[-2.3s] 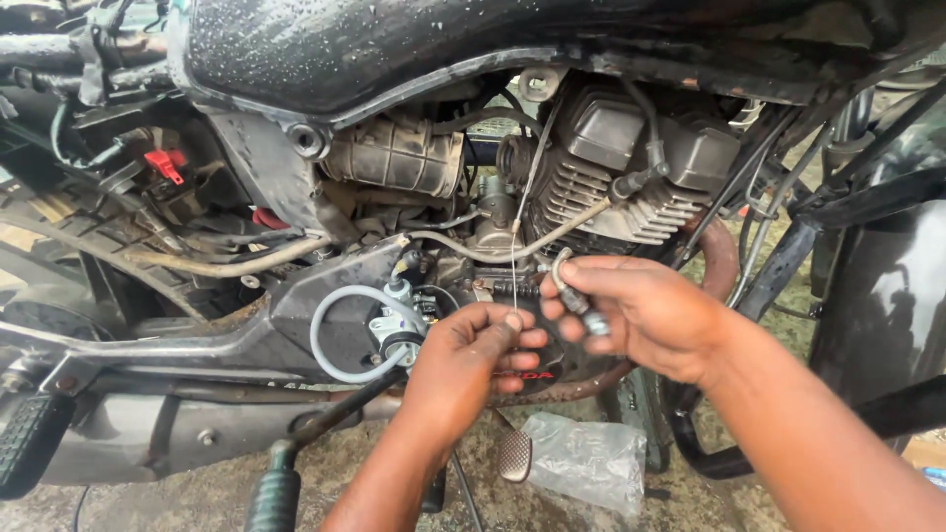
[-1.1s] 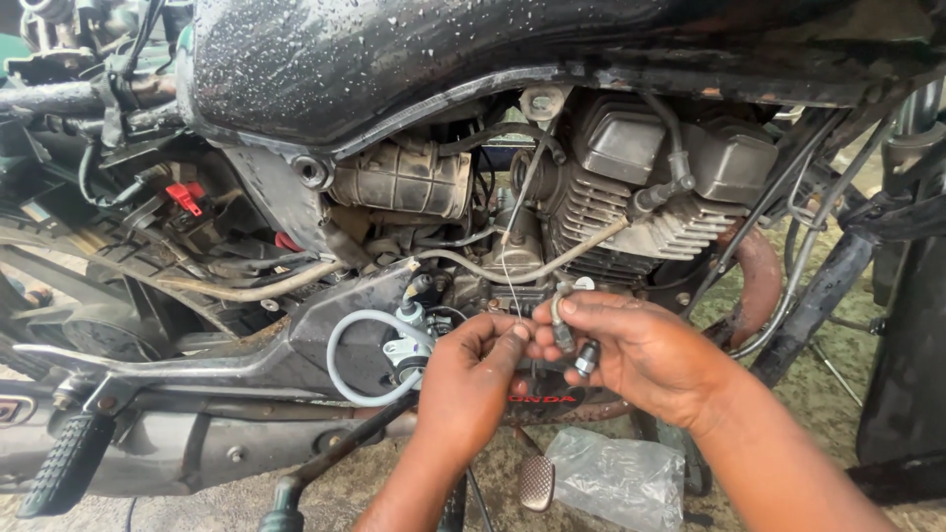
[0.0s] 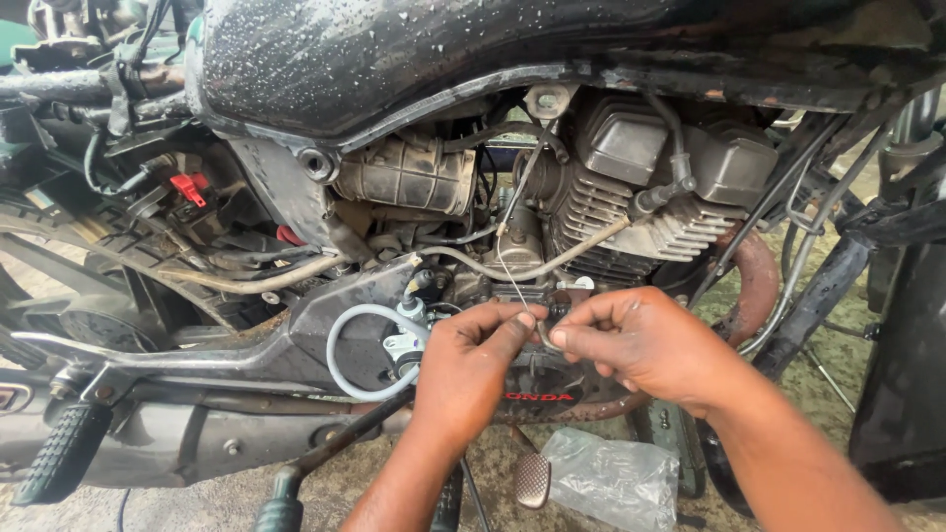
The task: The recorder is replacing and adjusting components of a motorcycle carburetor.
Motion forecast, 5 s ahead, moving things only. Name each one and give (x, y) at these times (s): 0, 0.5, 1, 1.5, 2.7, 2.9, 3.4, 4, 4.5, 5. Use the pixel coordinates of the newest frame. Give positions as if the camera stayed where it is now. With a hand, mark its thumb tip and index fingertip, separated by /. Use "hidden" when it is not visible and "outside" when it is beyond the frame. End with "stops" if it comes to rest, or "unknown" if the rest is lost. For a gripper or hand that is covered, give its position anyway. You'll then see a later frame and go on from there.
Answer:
thin control cable with bare wire end: (501, 229) (429, 207) (429, 207) (429, 207) (429, 207) (429, 207) (429, 207) (494, 217) (501, 225) (516, 231)
curved metal cable guide tube: (545, 337) (539, 327) (475, 303) (519, 325) (531, 342) (517, 326) (475, 288) (496, 312) (537, 338) (553, 324)
silver cable adjuster with black rubber boot: hidden hidden (590, 315) (582, 343) hidden hidden hidden hidden hidden hidden
left hand: (525, 321)/(539, 314) (526, 307)/(526, 297) (460, 274)/(480, 269) (513, 294)/(529, 285) (526, 312)/(526, 303) (511, 297)/(507, 288) (367, 231)/(367, 226) (490, 278)/(493, 272) (518, 291)/(522, 291) (533, 290)/(538, 299)
right hand: (552, 338)/(557, 352) (564, 341)/(543, 322) (609, 325)/(616, 315) (585, 365)/(570, 328) (566, 406)/(538, 354) (531, 344)/(526, 315) (497, 316)/(489, 294) (516, 324)/(510, 309) (563, 351)/(559, 336) (572, 340)/(573, 330)

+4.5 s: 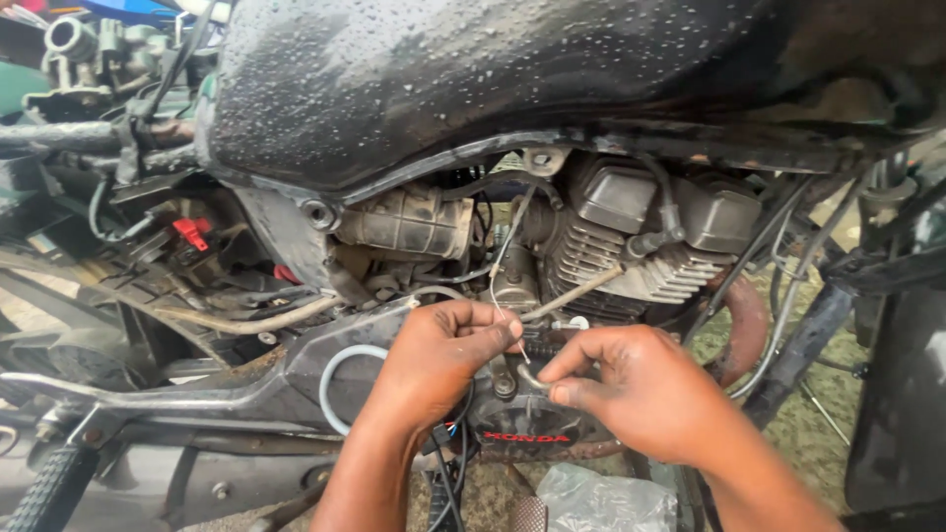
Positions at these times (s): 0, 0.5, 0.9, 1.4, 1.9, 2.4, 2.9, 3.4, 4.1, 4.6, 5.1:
thin control cable with bare wire end: (495, 267) (510, 272) (506, 270) (506, 267) (516, 269) (516, 270) (521, 271) (532, 273) (538, 275) (547, 280) (566, 273)
curved metal cable guide tube: (531, 378) (547, 365) (564, 362) (552, 359) (548, 367) (559, 341) (556, 340) (558, 332) (548, 337) (561, 333) (567, 316)
left hand: (512, 332)/(516, 331) (527, 331)/(532, 338) (539, 331)/(532, 322) (531, 327)/(525, 318) (529, 342)/(531, 333) (542, 322)/(550, 326) (533, 318)/(527, 299) (543, 323)/(539, 312) (539, 306)/(543, 294) (553, 305)/(557, 302) (561, 294)/(570, 289)
right hand: (556, 393)/(553, 376) (565, 382)/(566, 371) (577, 375)/(576, 363) (564, 380)/(562, 360) (563, 385)/(556, 379) (568, 357)/(565, 352) (567, 350)/(565, 356) (563, 343)/(558, 353) (565, 350)/(555, 351) (565, 346)/(556, 355) (582, 324)/(569, 323)

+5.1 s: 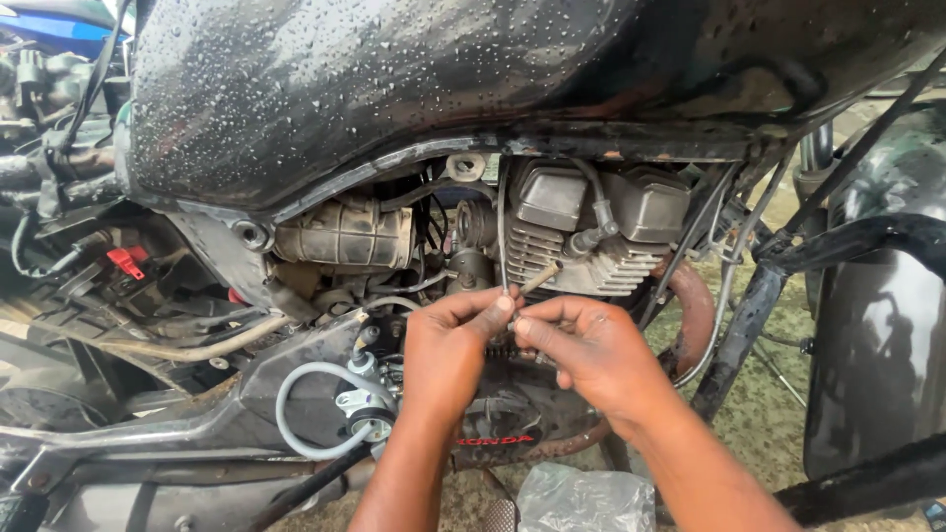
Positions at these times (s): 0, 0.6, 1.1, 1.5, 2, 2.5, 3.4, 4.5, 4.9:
thin control cable with bare wire end: (506, 278) (504, 273) (509, 272) (486, 272) (486, 272) (465, 266) stops
curved metal cable guide tube: (511, 319) (507, 301) (512, 294) (496, 310) (492, 311) (473, 295) stops
silver cable adjuster with black rubber boot: hidden (537, 358) (539, 359) (541, 361) (564, 355) (591, 348) (563, 320) (558, 307) (552, 306)
left hand: (502, 299)/(513, 292) (494, 285)/(511, 278) (497, 282)/(514, 282) (481, 292)/(486, 280) (482, 293)/(486, 270) (468, 289)/(493, 289) (481, 287)/(505, 292) (507, 299)/(508, 292) (506, 296)/(507, 290)
right hand: (525, 326)/(515, 326) (518, 316)/(514, 306) (521, 307)/(526, 293) (522, 322)/(504, 303) (538, 328)/(534, 318) (579, 310)/(549, 277) (574, 328)/(574, 309) (557, 327)/(553, 294) (555, 325)/(558, 290)

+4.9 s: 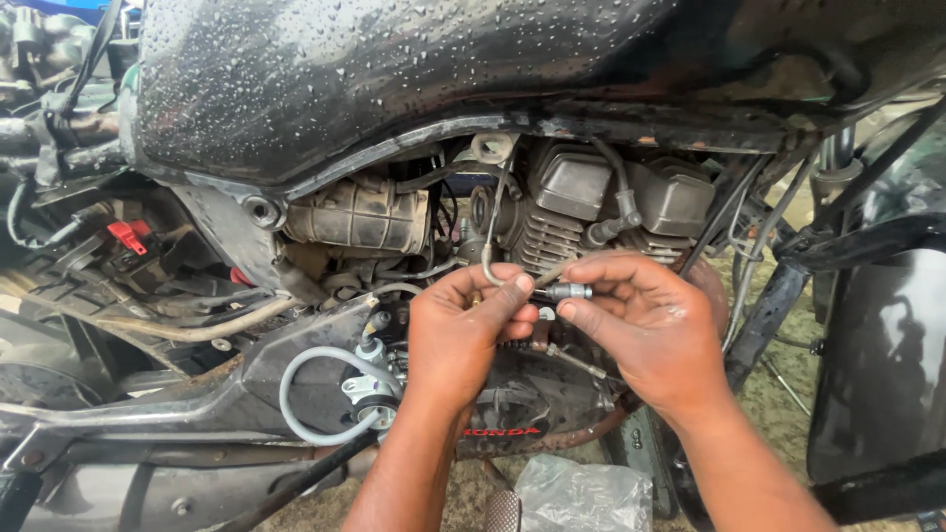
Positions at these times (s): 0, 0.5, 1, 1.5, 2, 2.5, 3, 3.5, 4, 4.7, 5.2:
thin control cable with bare wire end: (488, 248) (487, 250) (482, 251) (484, 258) (484, 258) (488, 258) (496, 257) (500, 254) (511, 264) stops
curved metal cable guide tube: (489, 275) (489, 278) (483, 282) (485, 286) (486, 286) (489, 286) (500, 286) (505, 284) (514, 285) (514, 288) hidden
silver cable adjuster with black rubber boot: (569, 291) (565, 291) (541, 298) (545, 313) (538, 313) (545, 310) (556, 294) (552, 291) (556, 292) stops
left hand: (523, 280)/(523, 275) (532, 289)/(526, 284) (520, 290)/(513, 285) (517, 290)/(520, 287) (513, 288)/(514, 287) (518, 292)/(522, 289) (526, 295)/(542, 282) (506, 272)/(534, 269) (525, 284)/(527, 281) (526, 288)/(527, 286) (527, 292)/(528, 291)
right hand: (572, 311)/(576, 275) (570, 305)/(574, 274) (558, 309)/(558, 290) (530, 327)/(556, 270) (529, 327)/(567, 257) (535, 325)/(561, 269) (554, 309)/(569, 284) (557, 308)/(568, 285) (561, 303)/(558, 274) (561, 303)/(553, 284) (560, 307)/(550, 289)

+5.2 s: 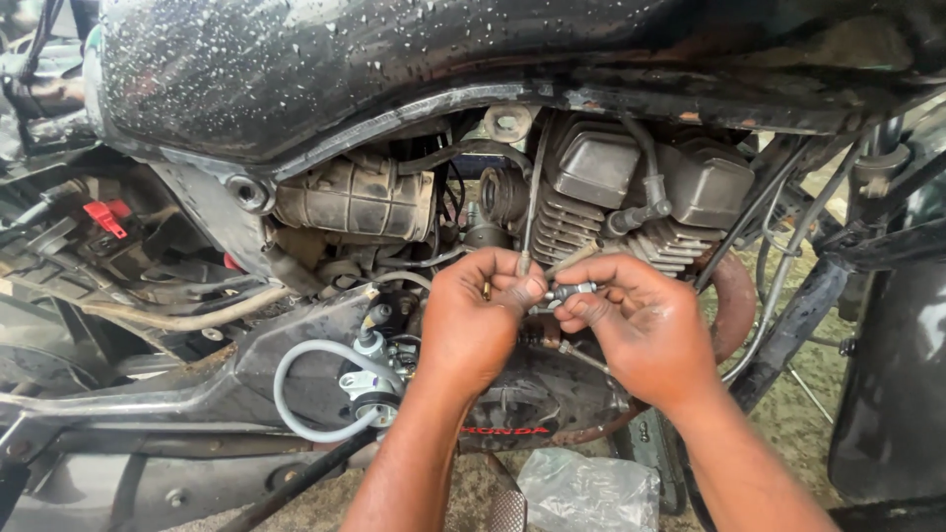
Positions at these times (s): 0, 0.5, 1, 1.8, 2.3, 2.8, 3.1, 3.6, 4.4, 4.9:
thin control cable with bare wire end: (525, 257) (525, 263) (522, 263) (530, 260) (531, 267) (514, 254) (508, 246) (510, 233) (511, 242) (516, 244)
silver cable adjuster with black rubber boot: (572, 291) (554, 308) (553, 309) (564, 302) (544, 306) (561, 292) (558, 290) (562, 283) (535, 292) (538, 294)
left hand: (540, 282)/(540, 281) (534, 287)/(531, 287) (533, 287)/(527, 288) (538, 283)/(533, 289) (528, 293)/(528, 294) (526, 281)/(523, 279) (518, 277)/(504, 226) (499, 282)/(517, 265) (500, 294)/(503, 285) (509, 294)/(511, 287)
right hand: (574, 299)/(565, 279) (564, 306)/(555, 294) (555, 312)/(553, 298) (557, 310)/(555, 293) (556, 312)/(548, 299) (557, 305)/(547, 277) (557, 304)/(545, 280) (569, 299)/(550, 274) (574, 309)/(544, 268) (570, 316)/(545, 281)

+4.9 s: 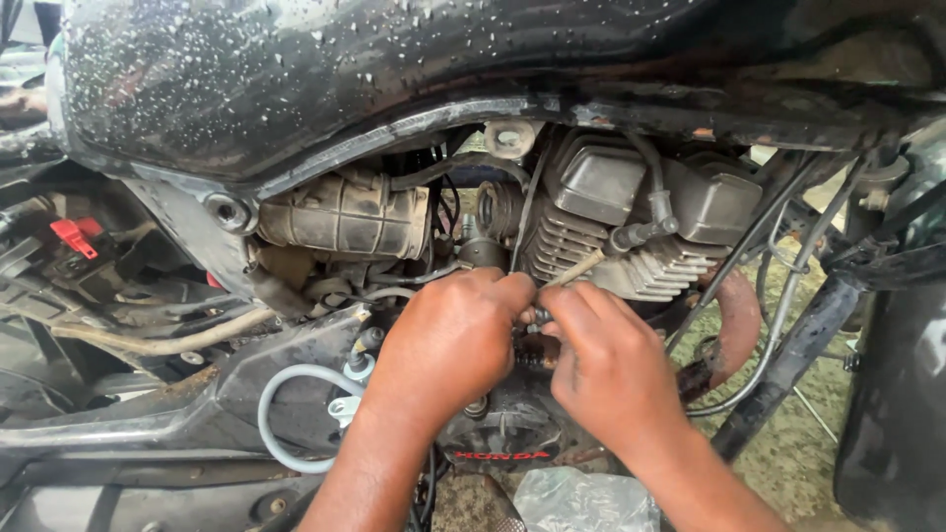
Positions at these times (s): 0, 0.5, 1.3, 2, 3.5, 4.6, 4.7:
thin control cable with bare wire end: (514, 262) (510, 266) (501, 273) (504, 275) (501, 284) (498, 284) (506, 282)
silver cable adjuster with black rubber boot: (538, 315) (535, 311) (527, 321) (526, 325) (528, 330) (518, 334) (530, 331)
left hand: (508, 315)/(510, 307) (498, 324)/(507, 309) (488, 338)/(499, 323) (495, 340)/(501, 326) stops
right hand: (572, 338)/(546, 300) (549, 319)/(539, 313) (565, 342)/(536, 314) (543, 340)/(541, 333) (543, 343)/(526, 334) (534, 333)/(519, 337) (533, 330)/(520, 341)

